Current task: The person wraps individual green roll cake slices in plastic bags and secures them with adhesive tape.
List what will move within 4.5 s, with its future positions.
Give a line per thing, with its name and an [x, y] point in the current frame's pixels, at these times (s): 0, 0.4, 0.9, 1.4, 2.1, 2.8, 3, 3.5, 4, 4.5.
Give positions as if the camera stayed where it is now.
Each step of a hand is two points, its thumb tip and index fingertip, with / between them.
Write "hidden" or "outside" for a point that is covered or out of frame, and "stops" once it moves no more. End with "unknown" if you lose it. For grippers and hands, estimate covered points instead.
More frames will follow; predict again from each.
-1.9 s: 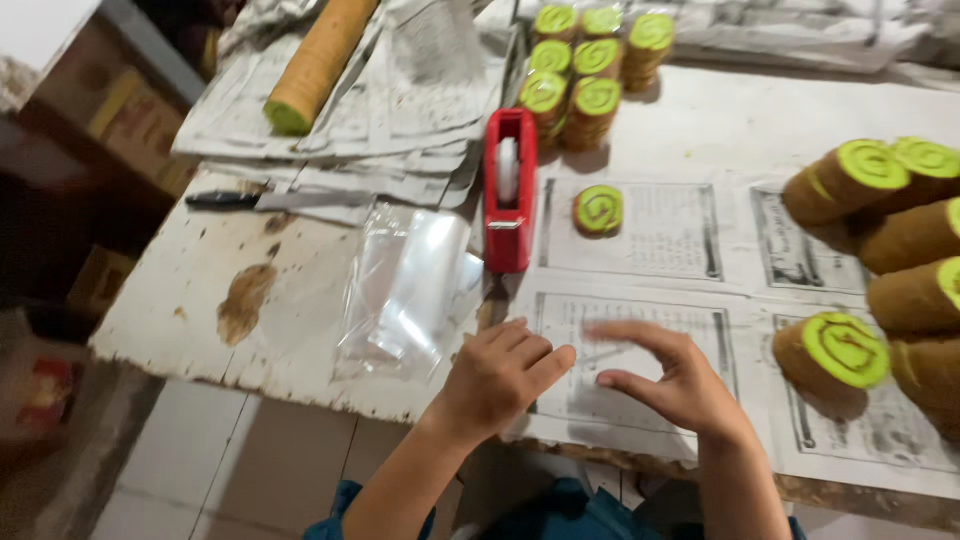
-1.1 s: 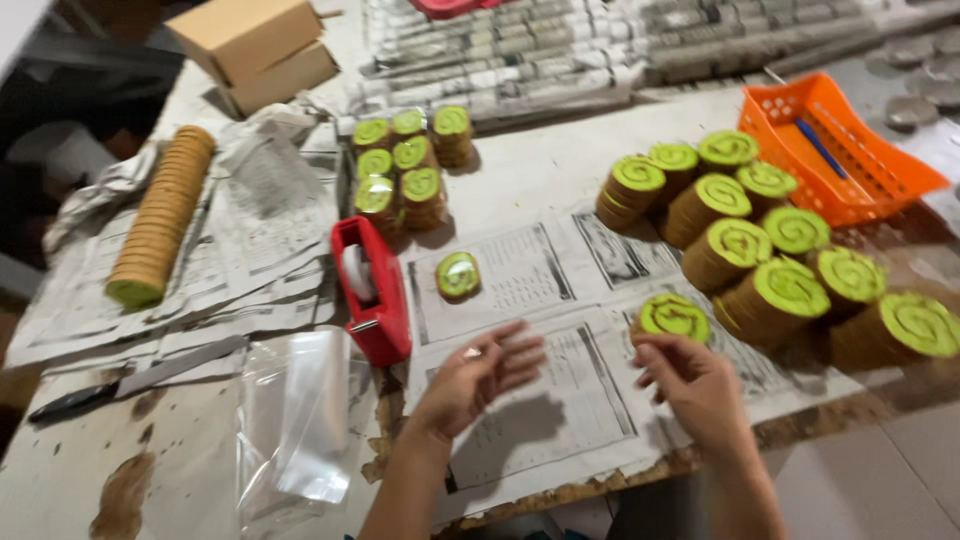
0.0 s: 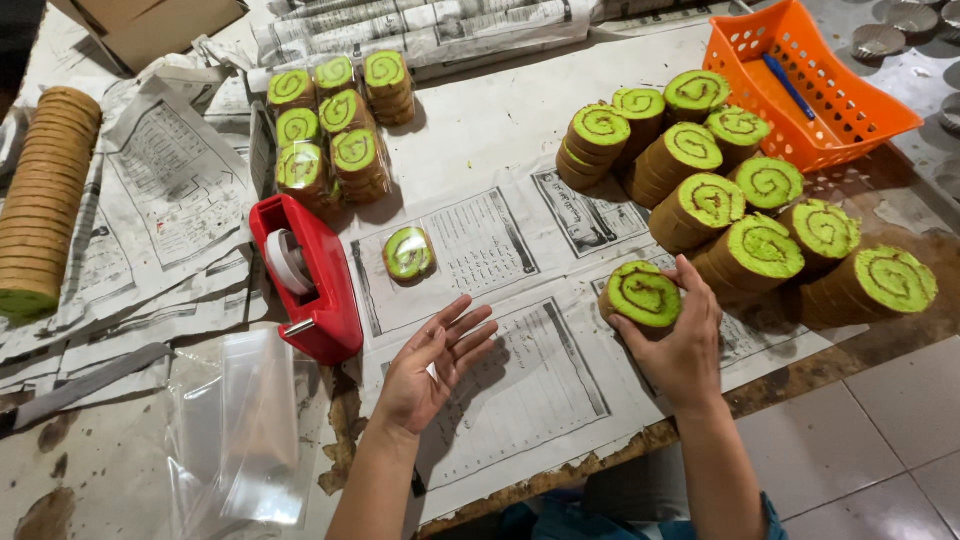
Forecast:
green roll cake slice: [645, 295] [643, 296] [548, 325] [477, 311] [470, 310] [473, 317] [474, 325] [467, 331] [445, 328] [449, 330]
clear plastic wrapper: [458, 345] [460, 348] [473, 340] [447, 334] [452, 327] [459, 326] [461, 333] [461, 341] [439, 332] [444, 335]
left hand: [443, 329]/[465, 299] [448, 331]/[469, 301] [445, 335]/[477, 308] [391, 320]/[445, 296] [411, 317]/[444, 292] [434, 325]/[449, 297] [440, 326]/[453, 301] [448, 321]/[451, 309] [428, 318]/[439, 309] [436, 320]/[444, 313]
right hand: [613, 321]/[684, 260] [615, 318]/[675, 260] [540, 385]/[534, 265] [495, 334]/[470, 244] [463, 360]/[450, 263] [483, 360]/[465, 246] [488, 371]/[456, 256] [476, 374]/[445, 265] [456, 364]/[431, 317] [456, 365]/[437, 339]

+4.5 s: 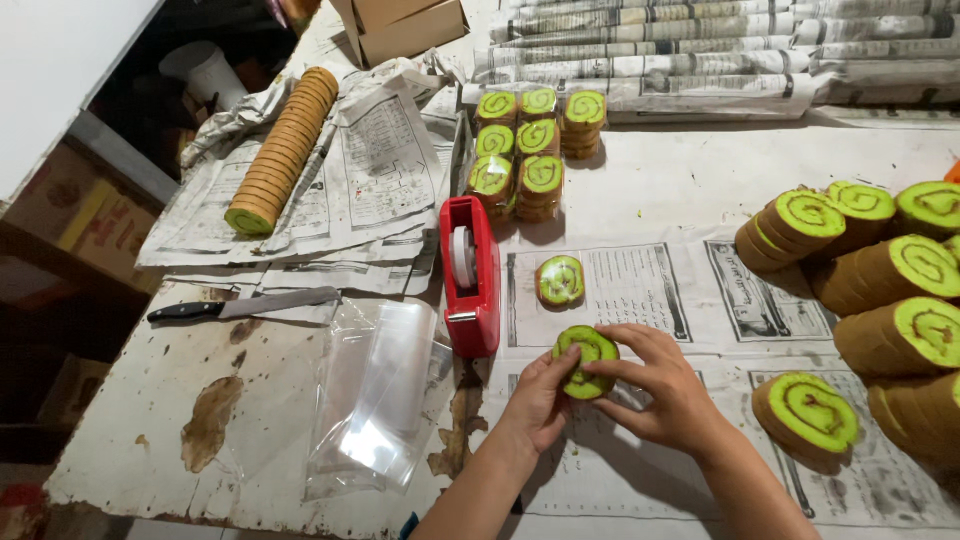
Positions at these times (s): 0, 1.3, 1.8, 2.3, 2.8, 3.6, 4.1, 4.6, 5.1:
green roll cake slice: [583, 361] [585, 368] [586, 367] [596, 373] [595, 377] [597, 384] [596, 377] [605, 375] [607, 378]
clear plastic wrapper: [583, 364] [588, 371] [589, 370] [599, 378] [598, 382] [600, 389] [600, 382] [608, 380] [610, 382]
left hand: [576, 348]/[582, 343] [591, 353]/[583, 341] [594, 357]/[585, 341] [606, 362]/[598, 345] [611, 370]/[599, 352] [613, 380]/[586, 342] [612, 371]/[591, 340] [612, 379]/[596, 354] [618, 390]/[596, 353]
right hand: [593, 399]/[584, 367] [608, 376]/[619, 392] [611, 365]/[624, 391] [613, 380]/[610, 357] [612, 391]/[611, 374] [606, 395]/[611, 384] [605, 385]/[608, 378] [619, 380]/[621, 376] [617, 383]/[621, 377]

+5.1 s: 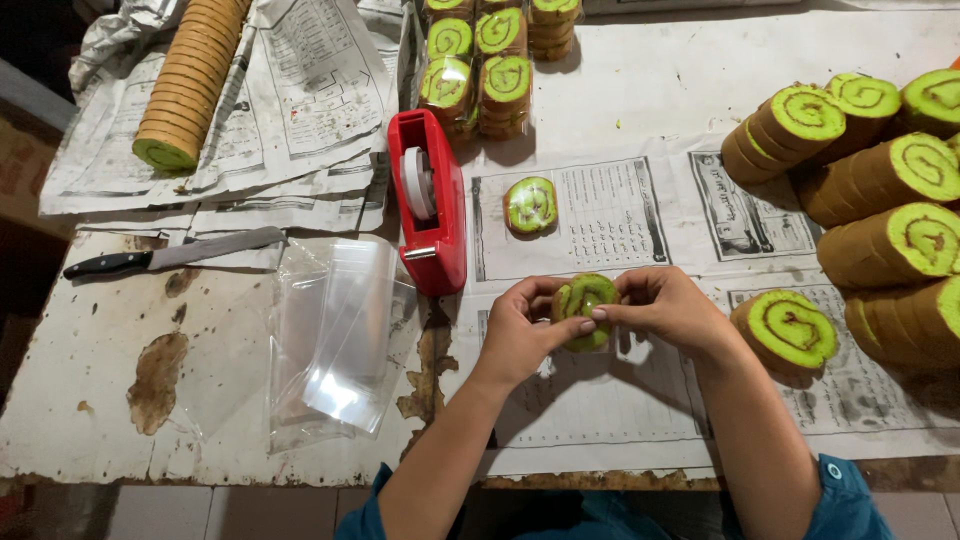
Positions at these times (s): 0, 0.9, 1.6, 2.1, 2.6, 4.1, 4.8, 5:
green roll cake slice: [585, 312] [553, 300] [384, 388] [390, 384] [386, 379] [591, 383] [597, 373] [591, 363]
clear plastic wrapper: [588, 316] [558, 304] [389, 388] [395, 382] [392, 378] [591, 383] [597, 373] [591, 363]
left hand: [597, 326]/[573, 287] [559, 308]/[539, 275] [391, 398]/[374, 368] [393, 393]/[378, 367] [387, 390]/[376, 360] [603, 386]/[580, 351] [608, 383]/[585, 352] [600, 377]/[568, 333]
right hand: [596, 316]/[600, 309] [636, 243]/[610, 296] [417, 240]/[439, 245] [422, 237]/[432, 239] [430, 267]/[435, 279] [625, 396]/[600, 341] [612, 373]/[657, 296] [607, 361]/[632, 299]

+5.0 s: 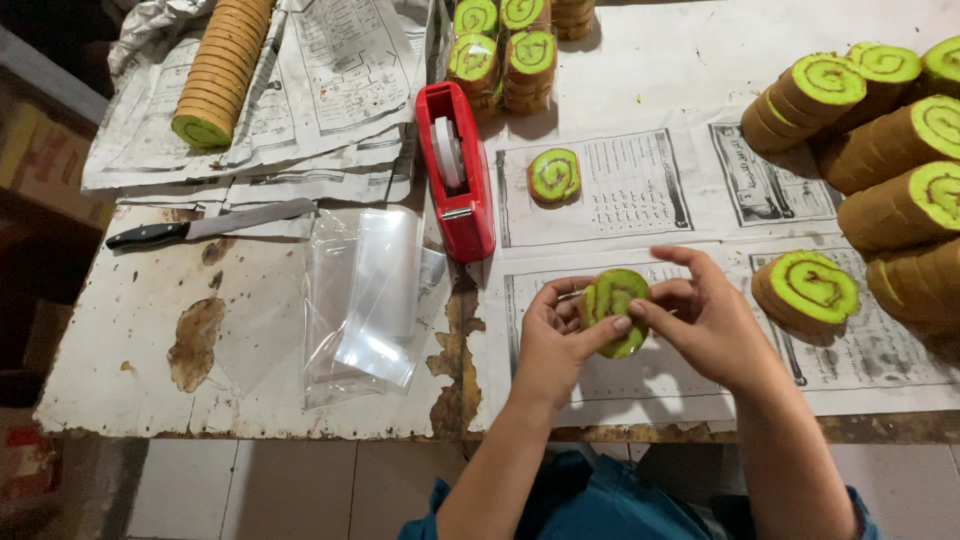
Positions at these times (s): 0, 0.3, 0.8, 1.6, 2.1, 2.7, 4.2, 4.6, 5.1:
green roll cake slice: [617, 312] [593, 230] [553, 167] stops
clear plastic wrapper: [617, 312] [593, 230] [553, 166] stops
clear plastic wrapper: hidden hidden hidden hidden [405, 307] [361, 298] [506, 352] [527, 357] [648, 308]
left hand: [627, 323]/[593, 287] [567, 289]/[549, 265] [503, 300]/[498, 284] [445, 312]/[453, 275] [413, 334]/[419, 327] [359, 323]/[336, 303] [450, 358]/[452, 339] [453, 362]/[444, 357] [356, 330]/[341, 333]
right hand: [632, 310]/[655, 253] [604, 217]/[626, 192] [578, 145]/[597, 145] [771, 286]/[647, 253] [673, 303]/[590, 287] [601, 314]/[558, 317] [560, 327]/[548, 327] [571, 323]/[586, 325] [668, 287]/[665, 284]

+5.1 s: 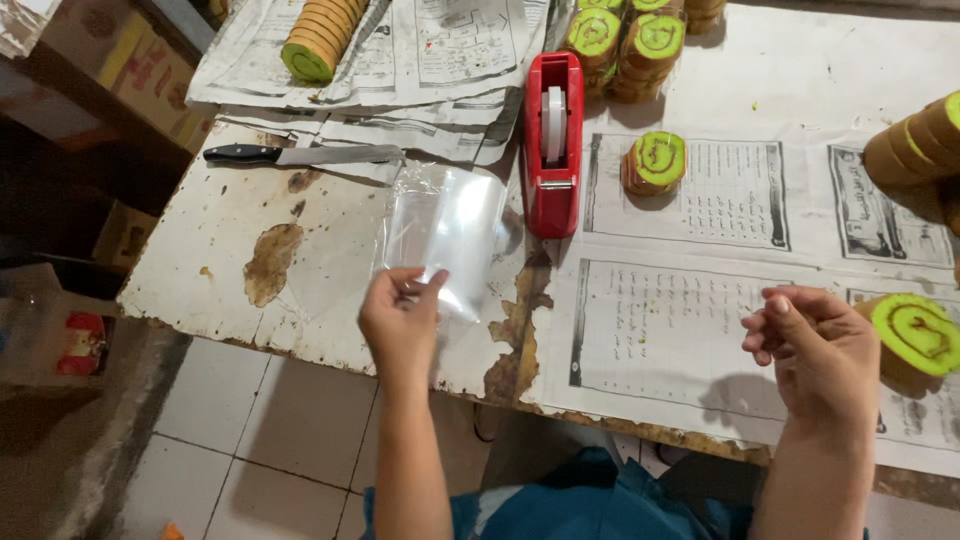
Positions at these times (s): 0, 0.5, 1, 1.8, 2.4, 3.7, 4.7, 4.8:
green roll cake slice: [917, 333] [917, 333] [917, 333] [906, 335] [906, 332] [749, 310] [724, 270] [726, 273]
clear plastic wrapper: [742, 318] [753, 336] [739, 350] [674, 289] [670, 288] [731, 302] [721, 270] [724, 272]
left hand: [442, 278]/[426, 278] [470, 264]/[404, 235] [729, 331]/[769, 328] [698, 277]/[726, 263] [696, 272]/[723, 259] [694, 256]/[749, 276] [688, 267]/[707, 245] [694, 271]/[713, 249]
right hand: [772, 301]/[767, 297] [788, 328]/[786, 324] [864, 359]/[838, 359] [856, 343]/outside [850, 340]/outside [756, 343]/[817, 220] [722, 304]/[809, 205] [724, 311]/[811, 204]

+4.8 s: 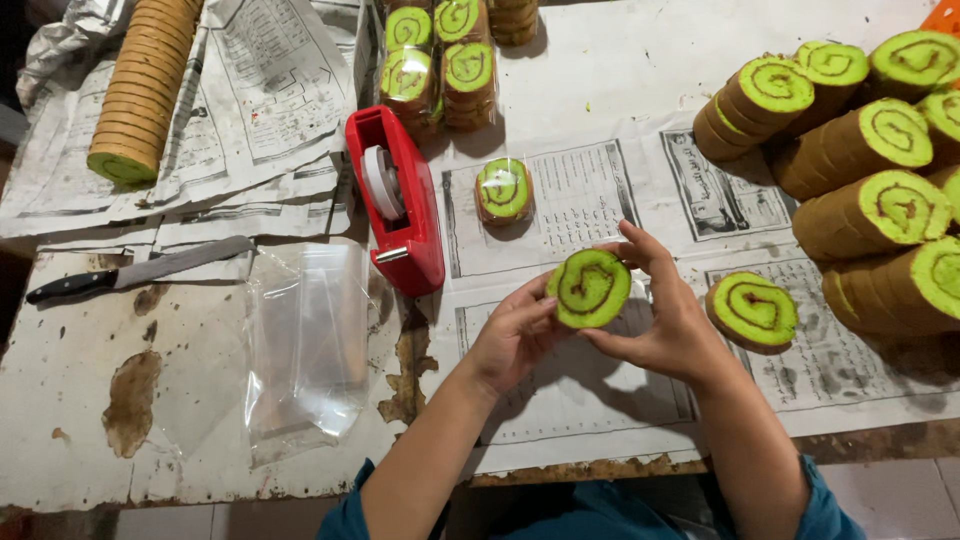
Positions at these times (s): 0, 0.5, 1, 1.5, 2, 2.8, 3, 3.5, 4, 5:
green roll cake slice: [588, 288] [577, 288] [572, 287] [584, 304] [578, 302] [577, 308] [578, 310] [579, 311] [584, 317] [591, 332]
clear plastic wrapper: [578, 295] [573, 294] [569, 293] [581, 309] [578, 306] [577, 313] [576, 317] [580, 315] [587, 322] [593, 336]
left hand: [554, 298]/[570, 267] [561, 289]/[570, 275] [557, 283]/[566, 274] [573, 295]/[580, 290] [570, 292]/[572, 284] [577, 300]/[572, 287] [582, 308]/[574, 288] [587, 310]/[578, 285] [588, 315]/[581, 287] [603, 344]/[581, 286]
right hand: [584, 338]/[626, 217] [582, 348]/[617, 221] [580, 337]/[617, 228] [581, 354]/[585, 261] [600, 351]/[617, 217] [601, 305]/[622, 337] [596, 310]/[621, 337] [606, 314]/[634, 331] [600, 339]/[591, 307] [591, 361]/[600, 342]

